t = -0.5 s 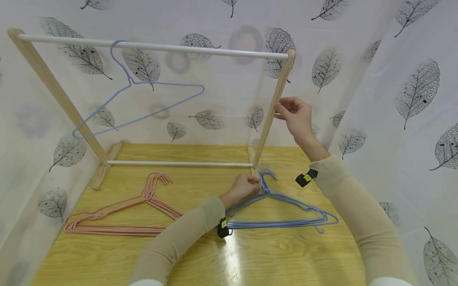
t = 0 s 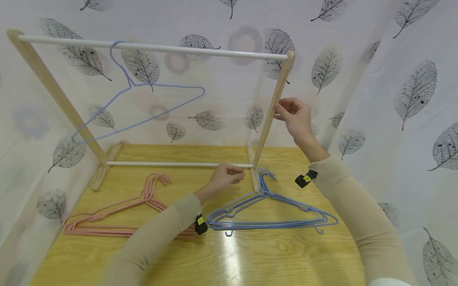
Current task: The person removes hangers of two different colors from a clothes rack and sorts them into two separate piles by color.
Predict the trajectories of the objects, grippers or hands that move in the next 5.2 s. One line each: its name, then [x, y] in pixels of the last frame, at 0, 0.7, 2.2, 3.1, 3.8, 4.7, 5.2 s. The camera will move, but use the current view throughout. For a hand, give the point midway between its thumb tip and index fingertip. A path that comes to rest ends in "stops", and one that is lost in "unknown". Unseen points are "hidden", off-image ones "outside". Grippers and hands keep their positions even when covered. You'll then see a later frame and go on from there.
light blue wire hanger: [135, 100] [135, 100] [141, 96] [142, 109] [184, 158] [243, 195] [261, 200]
left hand: [244, 173] [201, 138] [135, 80] [135, 94] [181, 147] [239, 179] [256, 182]

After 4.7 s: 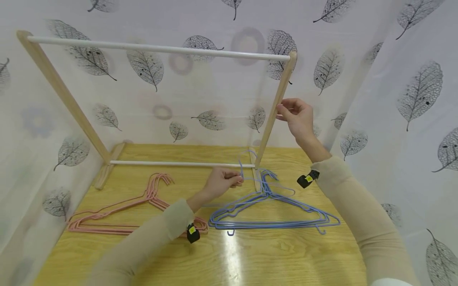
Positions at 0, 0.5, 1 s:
light blue wire hanger: [245, 194] [263, 199] [271, 204]
left hand: [242, 178] [258, 181] [267, 185]

